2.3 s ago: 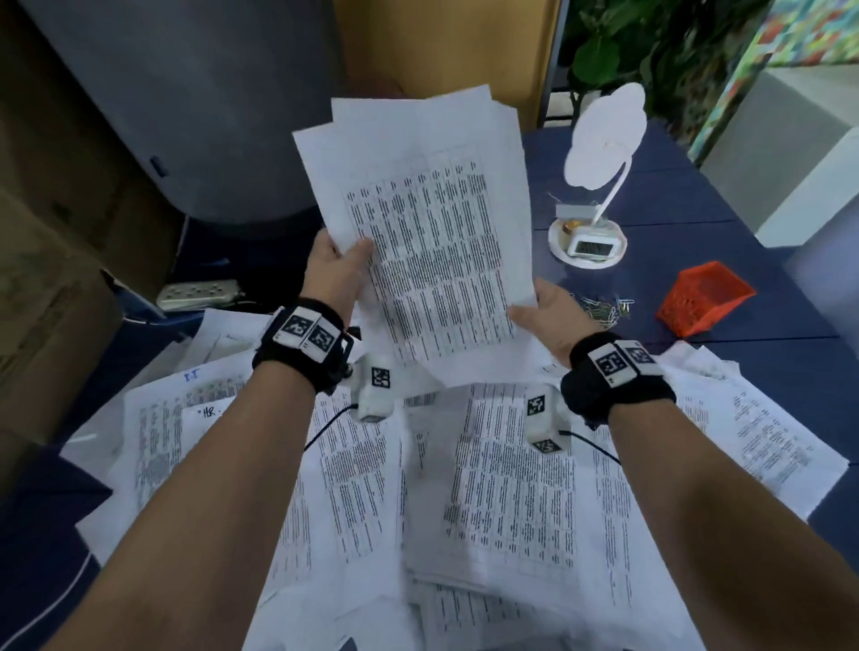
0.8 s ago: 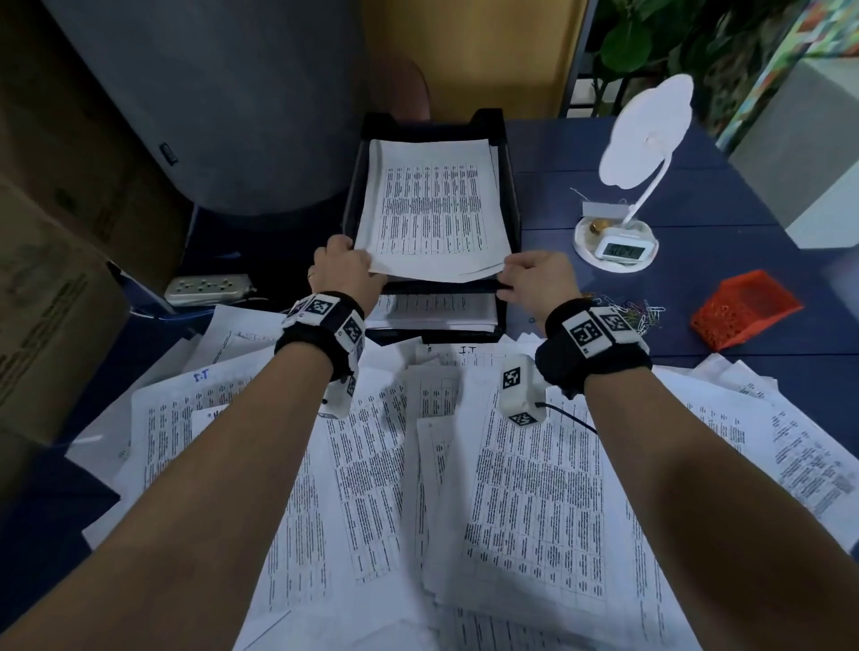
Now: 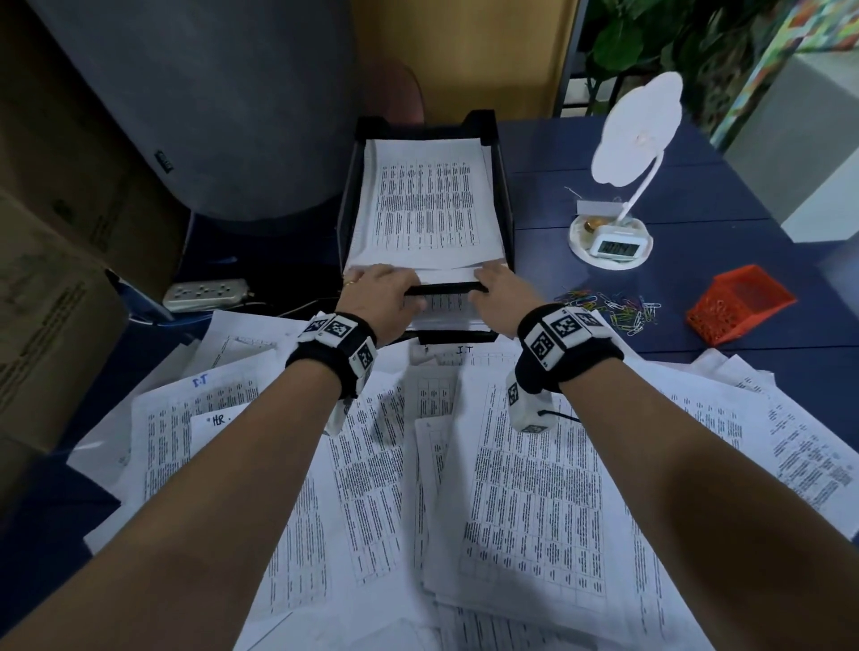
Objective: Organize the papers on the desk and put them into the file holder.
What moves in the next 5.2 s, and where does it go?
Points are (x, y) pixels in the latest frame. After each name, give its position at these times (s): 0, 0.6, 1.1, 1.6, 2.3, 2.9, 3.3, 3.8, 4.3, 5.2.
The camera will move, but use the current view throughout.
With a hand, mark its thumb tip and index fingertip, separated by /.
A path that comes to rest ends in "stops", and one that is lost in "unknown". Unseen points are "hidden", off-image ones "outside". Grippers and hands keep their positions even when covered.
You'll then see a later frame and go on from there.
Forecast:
stack of printed papers: (533, 490) (533, 490) (535, 495) (525, 419) (590, 482) (580, 468) (537, 387) (500, 287) (477, 348) (499, 309)
left hand: (423, 296)/(419, 280) (442, 351)/(438, 333) (500, 411)/(495, 400) (460, 348)/(447, 345) (496, 439)/(473, 413) (526, 436)/(516, 413) (482, 370)/(479, 340) (436, 302)/(420, 266) (409, 324)/(392, 293) (434, 311)/(430, 306)
right hand: (474, 287)/(478, 277) (558, 382)/(553, 377) (597, 431)/(613, 403) (573, 410)/(583, 396) (676, 485)/(698, 495) (637, 459)/(661, 452) (627, 419)/(643, 416) (579, 301)/(580, 277) (554, 328)/(555, 302) (547, 309)/(557, 272)

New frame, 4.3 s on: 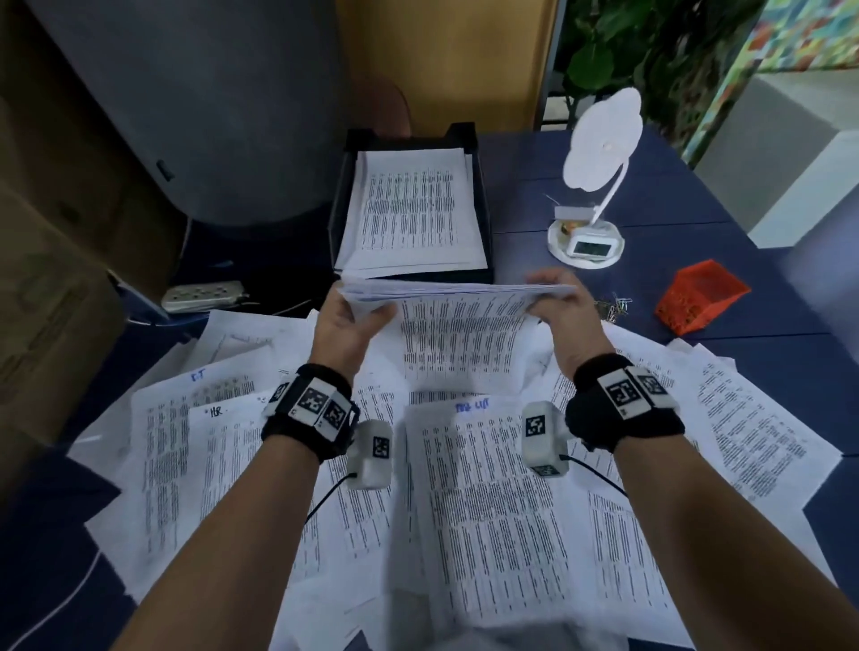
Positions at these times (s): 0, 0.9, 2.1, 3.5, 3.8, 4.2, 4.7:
stack of printed papers: (456, 329) (476, 294) (427, 373) (413, 307) stops
papers headed Task List: (491, 510) (491, 510) (491, 510) (491, 510) (490, 513) (485, 493) (484, 478)
left hand: (394, 310)/(379, 283) (418, 298)/(414, 293) (389, 366)/(370, 384) (380, 344)/(376, 336) (439, 441)/(421, 415) (447, 385)/(437, 387) (409, 363)/(401, 375)
right hand: (526, 312)/(525, 288) (519, 295)/(529, 262) (496, 391)/(488, 379) (514, 339)/(506, 340) (530, 400)/(539, 390) (518, 396)/(514, 385) (519, 385)/(516, 382)

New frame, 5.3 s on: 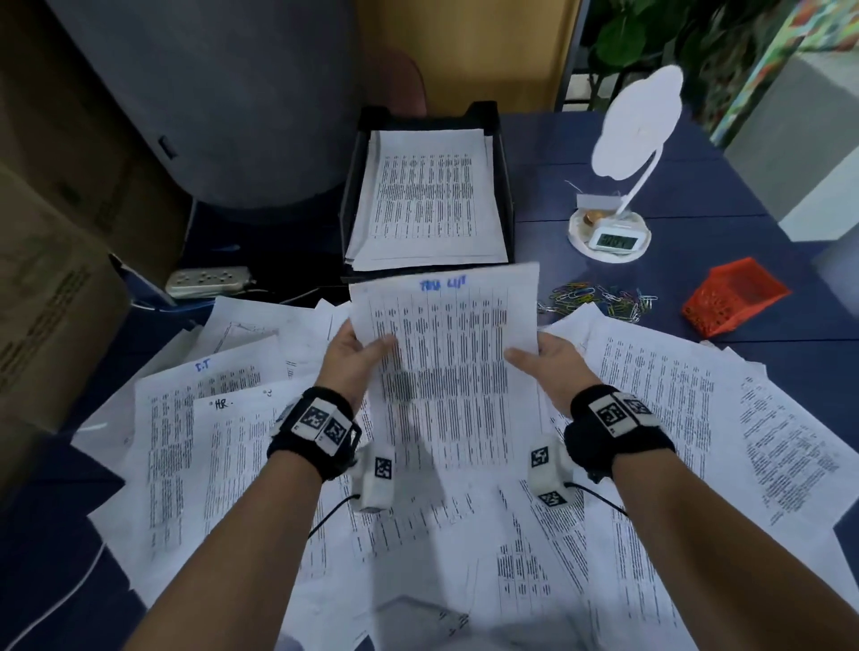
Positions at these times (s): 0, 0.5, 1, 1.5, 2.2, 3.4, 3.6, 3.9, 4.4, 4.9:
papers headed Task List: (450, 369) (445, 325) (418, 345) (428, 371) (414, 286) (398, 295) stops
papers marked HR: (416, 510) (416, 510) (416, 510) (416, 510) (416, 510) (416, 510) (381, 442) (381, 450) (379, 476) (405, 482)
left hand: (397, 334)/(385, 320) (380, 311)/(367, 294) (357, 324)/(359, 315) (374, 376)/(359, 368) (367, 310)/(367, 298) (352, 379)/(342, 374) (352, 430)/(341, 378) (353, 433)/(338, 379) (347, 406)/(352, 394) (360, 382)/(354, 348)
right hand: (507, 348)/(507, 335) (510, 314)/(514, 291) (492, 380)/(491, 367) (496, 398)/(497, 387) (488, 318)/(481, 313) (472, 351)/(462, 355) (448, 402)/(456, 389) (448, 408)/(461, 381) (445, 400)/(464, 384) (489, 409)/(507, 405)

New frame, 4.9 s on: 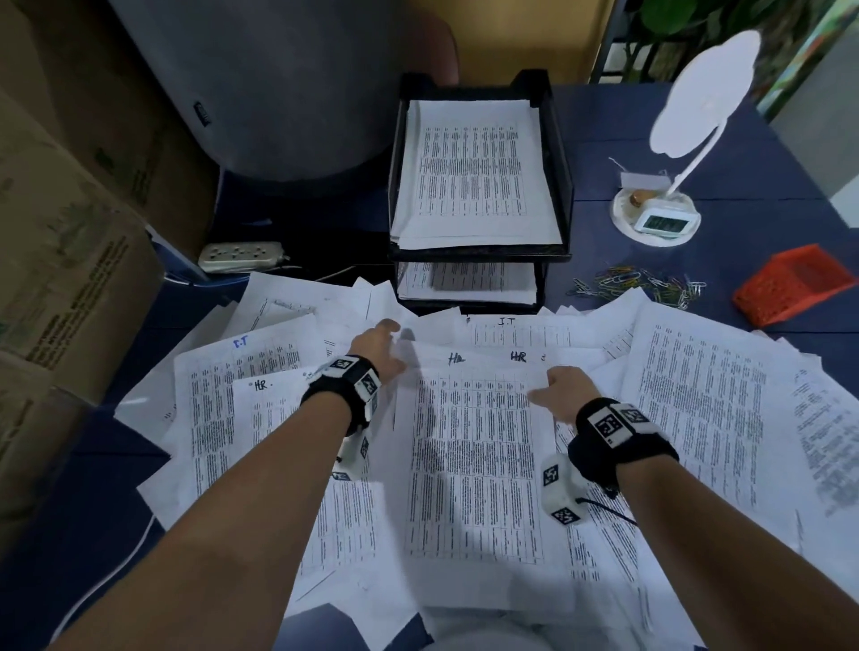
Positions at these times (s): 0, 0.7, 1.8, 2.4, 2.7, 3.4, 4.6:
papers marked HR: (474, 470) (472, 428) (464, 429) (469, 424) (497, 432) (477, 387) (443, 266)
left hand: (401, 364)/(394, 329) (428, 318)/(416, 320) (321, 287)/(326, 278) (364, 140)/(373, 140) (407, 271)/(413, 268) (412, 320)/(358, 296) (376, 261)/(353, 242)
right hand: (533, 394)/(555, 392) (532, 352)/(539, 353) (517, 388)/(530, 366) (538, 386)/(521, 371) (539, 379)/(521, 369) (532, 362)/(527, 346) (509, 278)/(511, 246)

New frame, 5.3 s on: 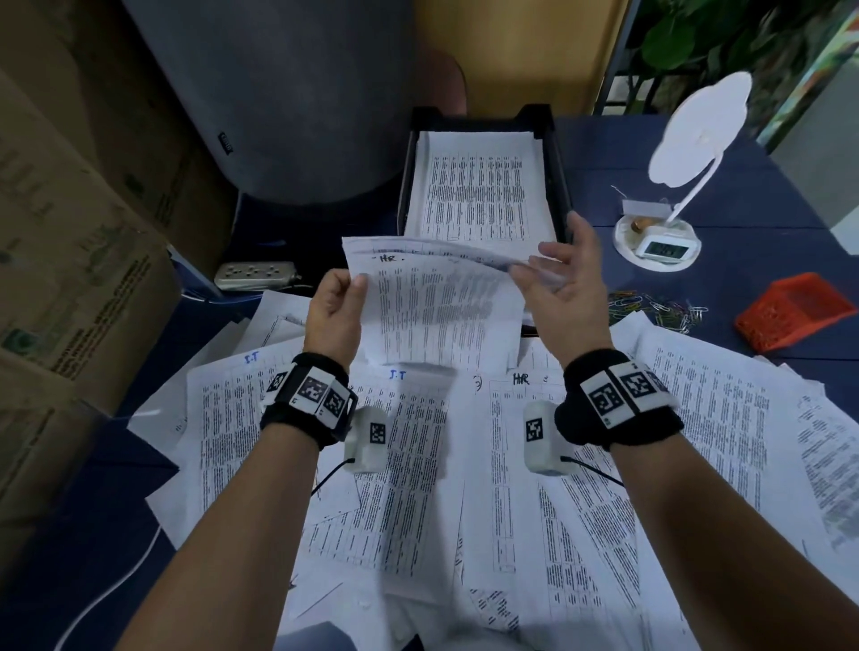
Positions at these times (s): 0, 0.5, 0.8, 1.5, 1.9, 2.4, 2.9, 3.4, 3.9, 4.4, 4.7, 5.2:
papers marked HR: (438, 306) (433, 271) (457, 270) (449, 279) (479, 405) (490, 332) (477, 277) (482, 274) (497, 310) stops
papers marked IT and HR: (389, 477) (389, 477) (389, 477) (389, 477) (389, 477) (389, 477) (389, 477) (389, 477) (435, 471) (498, 478) (486, 458) (463, 454)
left hand: (365, 274)/(365, 287) (336, 246)/(343, 257) (371, 243)/(371, 237) (385, 255)/(360, 253) (413, 365)/(400, 366) (439, 374)/(429, 359) (422, 303)/(418, 292) (426, 310)/(415, 293) (453, 421)/(465, 373) (482, 354)/(477, 349) (395, 371)/(370, 350) (334, 424)/(320, 412)
right hand: (516, 261)/(557, 218) (501, 278)/(517, 254) (527, 258)/(541, 239) (528, 301)/(527, 287) (545, 406)/(533, 400) (551, 341)/(540, 338) (532, 298)/(530, 306) (523, 309)/(521, 313) (541, 373)/(539, 369) (495, 416)/(497, 403) (536, 415)/(534, 419) (524, 414)/(524, 421)

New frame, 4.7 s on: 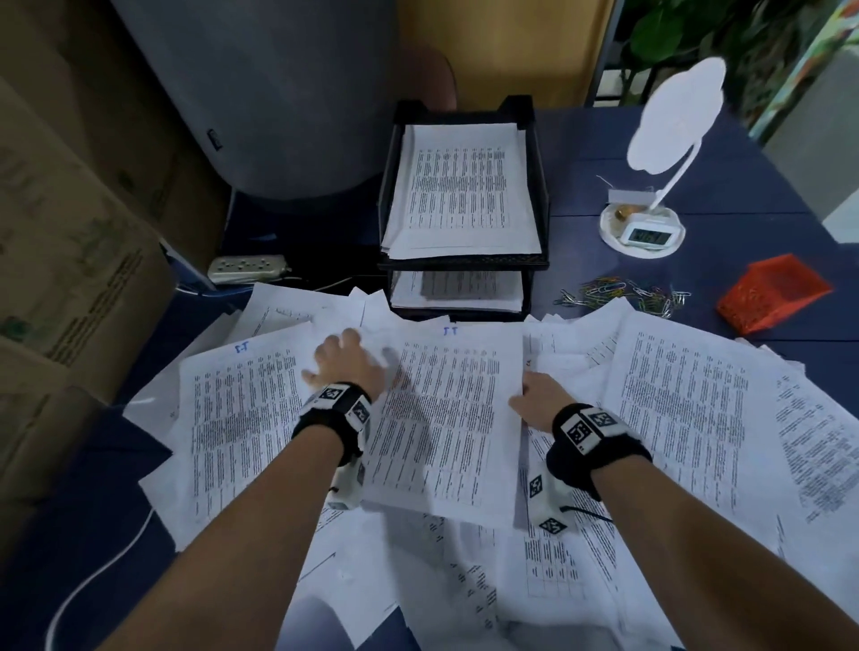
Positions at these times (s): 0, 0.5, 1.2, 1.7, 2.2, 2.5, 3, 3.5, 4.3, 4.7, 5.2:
papers marked IT and HR: (443, 420) (430, 420) (436, 411) (443, 411) (446, 407) (446, 406) (446, 409) (432, 388) (447, 383) (451, 392) (413, 265)
left hand: (379, 356)/(355, 337) (321, 409)/(308, 398) (410, 379)/(387, 376) (399, 371)/(384, 357) (330, 412)/(346, 384) (303, 311)/(311, 311) (331, 173)/(336, 186) (395, 291)/(408, 297) (382, 373)/(341, 355) (420, 374)/(385, 340) (366, 297)/(355, 290)
right hand: (517, 397)/(514, 401) (506, 397)/(506, 404) (517, 395)/(514, 404) (507, 391)/(512, 389) (523, 392)/(525, 380) (524, 394)/(523, 386) (530, 399)/(524, 399) (518, 349)/(524, 367) (518, 399)/(518, 384) (512, 390)/(529, 373) (505, 294)/(506, 292)

